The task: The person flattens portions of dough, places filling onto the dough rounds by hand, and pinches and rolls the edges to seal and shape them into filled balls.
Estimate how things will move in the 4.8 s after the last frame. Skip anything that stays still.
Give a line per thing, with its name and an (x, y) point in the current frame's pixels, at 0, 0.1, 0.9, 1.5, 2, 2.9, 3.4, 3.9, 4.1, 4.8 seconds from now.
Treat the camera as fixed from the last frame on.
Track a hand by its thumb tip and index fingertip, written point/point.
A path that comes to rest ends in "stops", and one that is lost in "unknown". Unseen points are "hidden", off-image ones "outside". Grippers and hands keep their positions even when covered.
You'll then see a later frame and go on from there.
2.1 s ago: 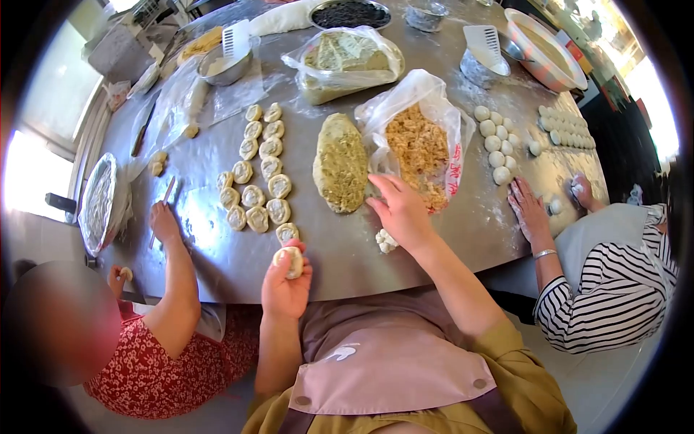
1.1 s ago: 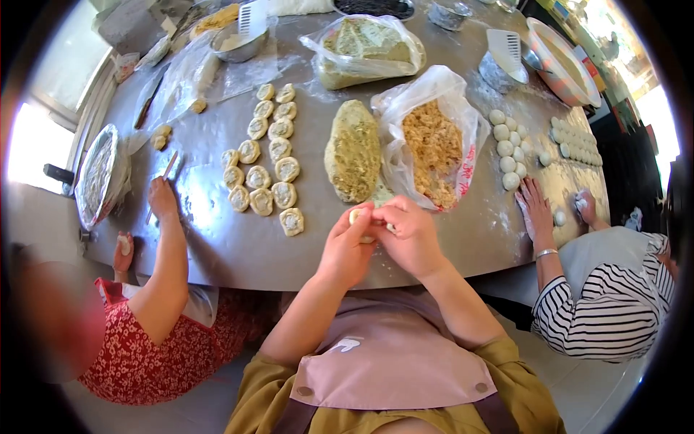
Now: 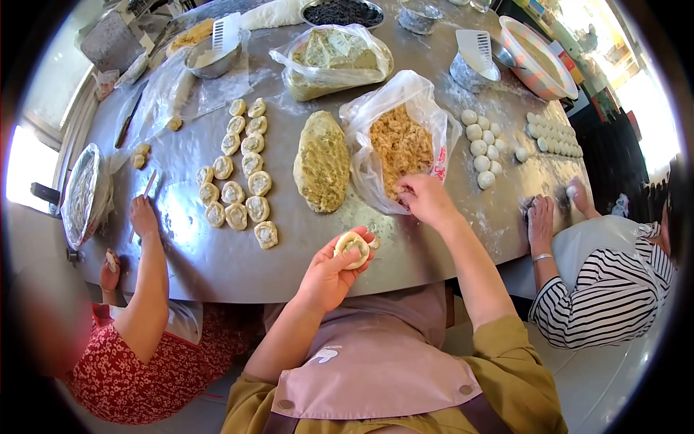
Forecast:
pale dough round: (351, 250) (355, 247) (368, 211) (367, 222) (374, 232) hidden hidden hidden hidden (364, 276)
left hand: (356, 247)/(362, 232) (357, 245)/(364, 231) (371, 205)/(378, 197) (365, 213)/(378, 203) (375, 225)/(385, 211) (364, 240)/(376, 200) (397, 288)/(391, 210) (406, 285)/(410, 223) (395, 238)/(386, 206) (380, 275)/(376, 281)
right hand: (406, 194)/(403, 182) (411, 183)/(412, 176) (386, 215)/(380, 201) (385, 233)/(391, 196) (383, 223)/(373, 213) (366, 217)/(358, 206) (360, 243)/(382, 187) (380, 194)/(401, 169) (355, 244)/(365, 199) (403, 224)/(402, 221)

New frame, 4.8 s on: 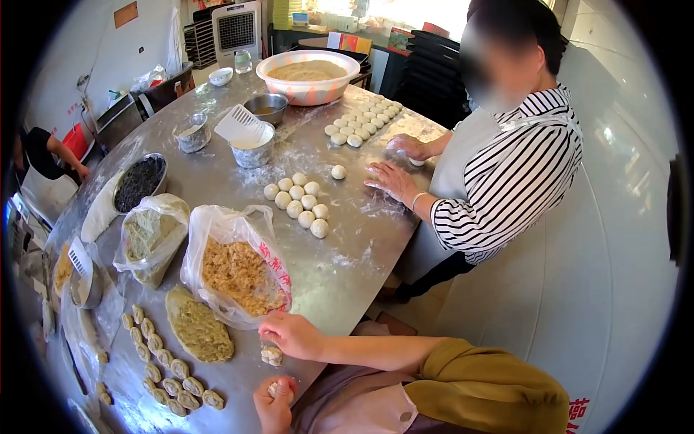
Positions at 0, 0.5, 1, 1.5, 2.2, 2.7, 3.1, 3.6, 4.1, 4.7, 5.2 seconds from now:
pale dough round: (275, 388) (250, 401) (230, 392) (231, 390) (237, 388) (243, 392) (250, 387) (341, 235) (331, 189) stops
pale dough round: (214, 399) (214, 399) (214, 399) (214, 399) (214, 399) (214, 399) (214, 399) (214, 399) (221, 395) (242, 390) (240, 382)
left hand: (284, 379)/(289, 383) (206, 390)/(235, 403) (199, 403)/(203, 366) (239, 377)/(239, 369) (209, 400)/(210, 361) (213, 401)/(228, 362) (231, 383)/(254, 366) (220, 403)/(203, 407) (217, 390)/(211, 394) (233, 388)/(233, 378) (232, 379)/(235, 368)
right hand: (265, 336)/(264, 333) (261, 370)/(250, 350) (235, 382)/(228, 377) (241, 382)/(244, 388) (241, 379)/(239, 385) (238, 382)/(241, 383) (246, 374)/(245, 381) (345, 237)/(331, 246) (253, 351)/(244, 332) (236, 365)/(234, 356) (243, 381)/(238, 375)

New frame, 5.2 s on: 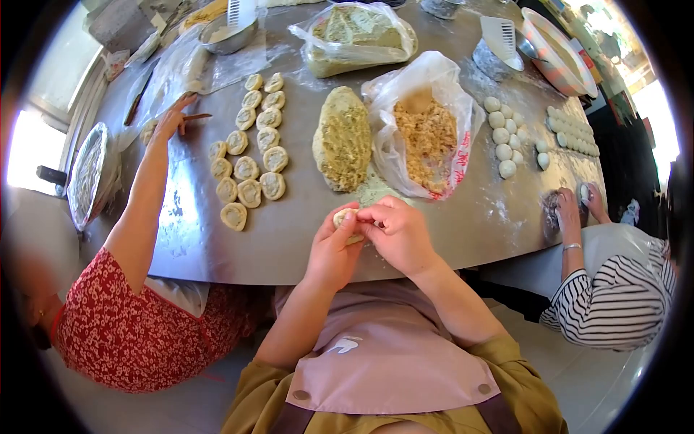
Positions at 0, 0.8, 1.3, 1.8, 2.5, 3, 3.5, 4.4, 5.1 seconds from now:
pale dough round: (346, 222) (361, 235) (401, 180) (393, 187) (385, 203) (403, 191) (391, 198) (369, 210) (388, 228)
left hand: (347, 213)/(358, 205) (364, 230)/(369, 217) (402, 171)/(408, 167) (392, 175)/(401, 166) (382, 205)/(395, 184) (391, 196)/(399, 173) (375, 221)/(374, 158) (321, 172)/(344, 176) (368, 231)/(372, 177)
right hand: (361, 225)/(363, 215) (428, 166)/(430, 157) (416, 181)/(417, 174) (431, 156)/(438, 133) (384, 214)/(383, 189) (422, 167)/(400, 155) (412, 173)/(388, 192) (372, 209)/(379, 173) (379, 207)/(345, 211)

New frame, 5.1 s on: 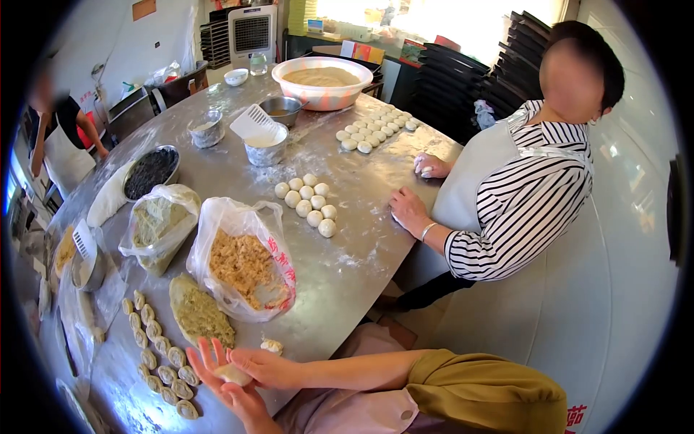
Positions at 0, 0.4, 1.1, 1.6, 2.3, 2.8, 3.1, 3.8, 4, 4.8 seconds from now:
pale dough round: (233, 374) (232, 376) (235, 373) (236, 368) (261, 357) (287, 313) (355, 217) (353, 196) stops
pale dough round: (186, 409) (186, 409) (186, 409) (186, 409) (186, 409) (186, 409) (193, 405) (215, 392) (224, 383) (220, 384)
left hand: (214, 388)/(202, 353) (202, 384)/(224, 363) (205, 380)/(224, 358) (202, 389)/(216, 354) (200, 369)/(225, 349) (206, 378)/(195, 369) (180, 410)/(179, 421) (211, 385)/(215, 395) (228, 377)/(234, 388) (226, 380)/(221, 374)
right hand: (232, 359)/(224, 372) (233, 370)/(227, 374) (234, 374)/(231, 365) (238, 366)/(229, 368) (243, 345)/(239, 363) (287, 295)/(287, 318) (364, 231)/(336, 238) (294, 312)/(297, 313) stops

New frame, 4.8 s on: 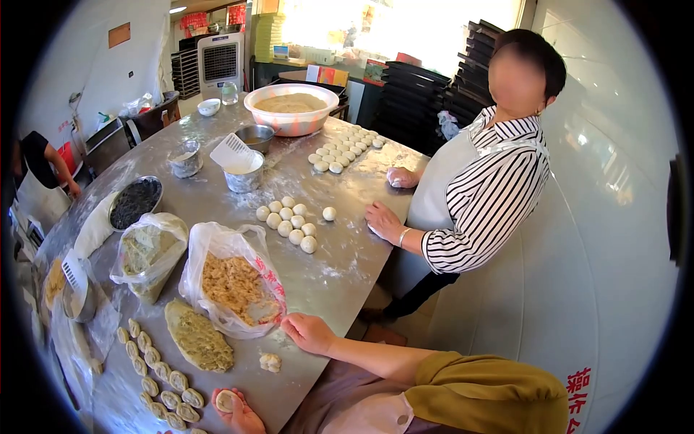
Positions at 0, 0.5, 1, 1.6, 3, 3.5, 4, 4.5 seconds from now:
pale dough round: (226, 401) (229, 401) (227, 400) (228, 396) (241, 391) (261, 386) (249, 410) (249, 413)
left hand: (231, 397)/(225, 392) (238, 392)/(225, 388) (220, 397)/(222, 386) (223, 390)/(222, 387) (219, 394)/(227, 376) (249, 379)/(251, 367) (237, 405)/(233, 395) (240, 411)/(235, 401)
right hand: (285, 326)/(288, 325) (287, 324)/(290, 322) (283, 322)/(286, 323) (187, 325)/(176, 312) (232, 394)/(224, 386) (250, 384)/(252, 379) (206, 335)/(203, 333) (229, 332)/(222, 322)

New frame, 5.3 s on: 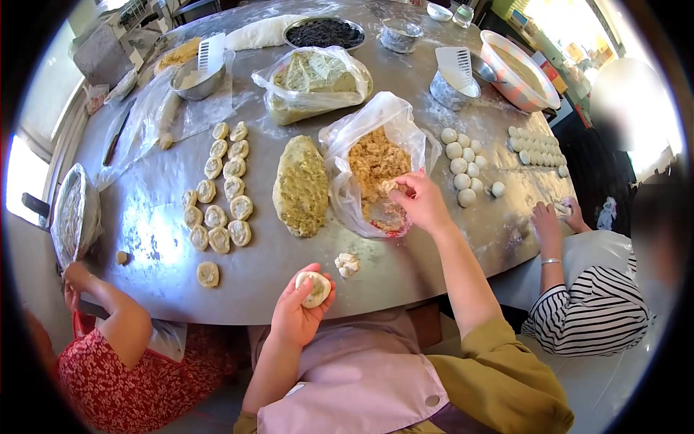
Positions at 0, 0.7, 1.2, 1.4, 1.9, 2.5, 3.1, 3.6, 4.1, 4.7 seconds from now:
pale dough round: (312, 289) (358, 238) (343, 237) (337, 239) (319, 256) (316, 253) hidden hidden hidden (316, 283)
left hand: (310, 280)/(317, 268) (337, 217)/(361, 213) (337, 229)/(345, 219) (330, 230)/(339, 216) (313, 252)/(320, 233) (309, 263)/(311, 236) (279, 298)/(268, 237) (343, 317)/(324, 256) (343, 306)/(340, 268) (325, 286)/(322, 282)
right hand: (392, 193)/(394, 185) (366, 229)/(363, 221) (381, 200)/(382, 192) (358, 230)/(364, 189) (316, 282)/(311, 245) (329, 229)/(312, 219) (296, 253)/(296, 266) (288, 258)/(311, 214) (281, 293)/(293, 237) (313, 294)/(314, 277)

